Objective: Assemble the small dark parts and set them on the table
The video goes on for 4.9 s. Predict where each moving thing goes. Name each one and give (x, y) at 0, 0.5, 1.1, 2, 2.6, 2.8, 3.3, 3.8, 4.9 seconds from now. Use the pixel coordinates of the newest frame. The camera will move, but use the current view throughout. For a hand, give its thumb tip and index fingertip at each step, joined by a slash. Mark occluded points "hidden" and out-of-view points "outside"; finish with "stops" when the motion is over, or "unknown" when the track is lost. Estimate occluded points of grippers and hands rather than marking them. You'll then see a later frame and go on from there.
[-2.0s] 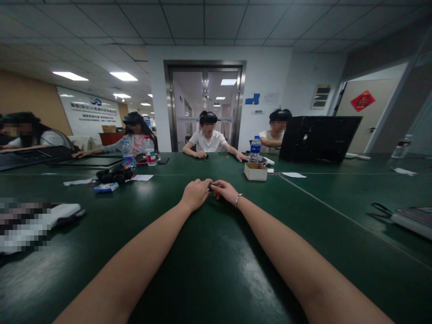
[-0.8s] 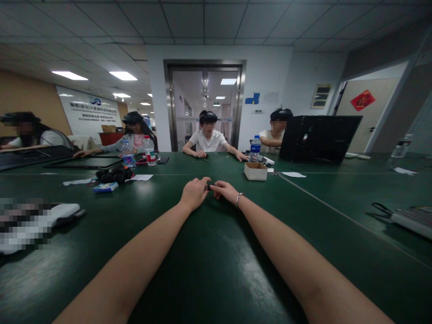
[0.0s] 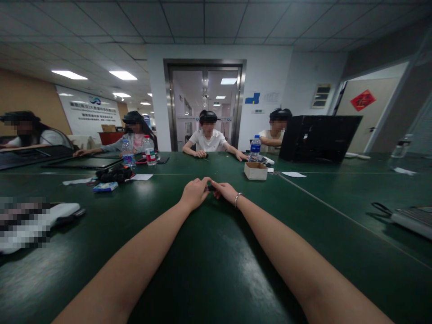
left hand: (208, 191)/(211, 183) (210, 188)/(208, 182) (205, 184)/(204, 194) stops
right hand: (210, 181)/(214, 193) (211, 183)/(213, 189) (209, 192)/(210, 187) (208, 189)/(212, 187) (209, 186)/(211, 190) (210, 184)/(211, 190) (208, 188)/(210, 189) (209, 184)/(211, 191) (208, 189)/(210, 191)

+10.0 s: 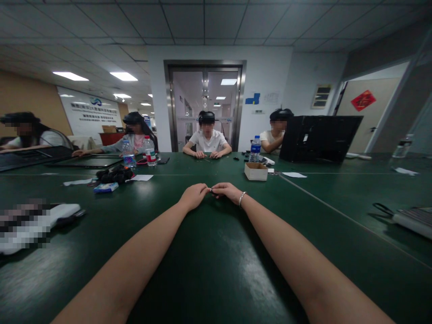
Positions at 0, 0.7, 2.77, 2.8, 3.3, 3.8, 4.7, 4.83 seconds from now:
small dark part with silver tip: (209, 190) (209, 189) (86, 213) (87, 213) (131, 198) (177, 189) (202, 196) (202, 197)
left hand: (209, 188)/(207, 194) (209, 187)/(206, 192) (87, 215)/(85, 216) (88, 215)/(86, 216) (130, 200)/(128, 201) (176, 192)/(176, 191) (205, 200)/(204, 195) (205, 201)/(204, 194)
right hand: (211, 191)/(211, 191) (210, 193)/(210, 191) (302, 195)/(302, 203) (302, 195)/(302, 203) (317, 195)/(316, 202) (313, 194)/(314, 198) (299, 205)/(297, 205) unknown

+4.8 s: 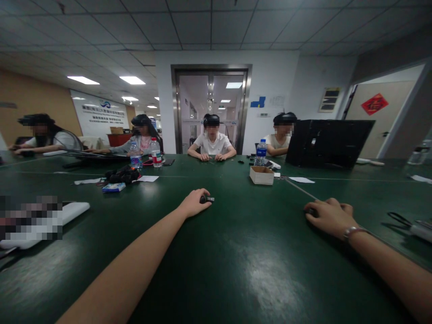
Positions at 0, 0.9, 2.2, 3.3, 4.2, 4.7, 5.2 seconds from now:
small dark part with silver tip: (207, 200) (211, 187) (208, 189) (211, 187) (209, 191) stops
left hand: (210, 204)/(209, 197) (212, 188)/(213, 189) (205, 186)/(206, 182) (208, 185)/(207, 186) (208, 183)/(206, 193) (203, 183)/(202, 199) (204, 184)/(205, 198)

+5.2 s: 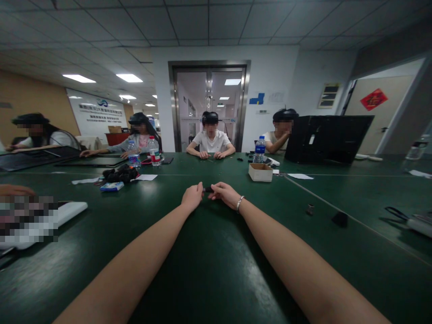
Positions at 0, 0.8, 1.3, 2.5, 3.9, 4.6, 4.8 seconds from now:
small dark part with silver tip: (207, 190) (217, 190) (217, 188) (212, 186) stops
left hand: (202, 182)/(203, 196) (214, 194)/(216, 191) (212, 193)/(214, 188) (209, 184)/(209, 191) (209, 189)/(211, 185) (208, 185)/(209, 192) (206, 184)/(208, 190)
right hand: (210, 186)/(214, 189) (219, 180)/(218, 188) (220, 177)/(218, 185) (214, 181)/(214, 189) stops

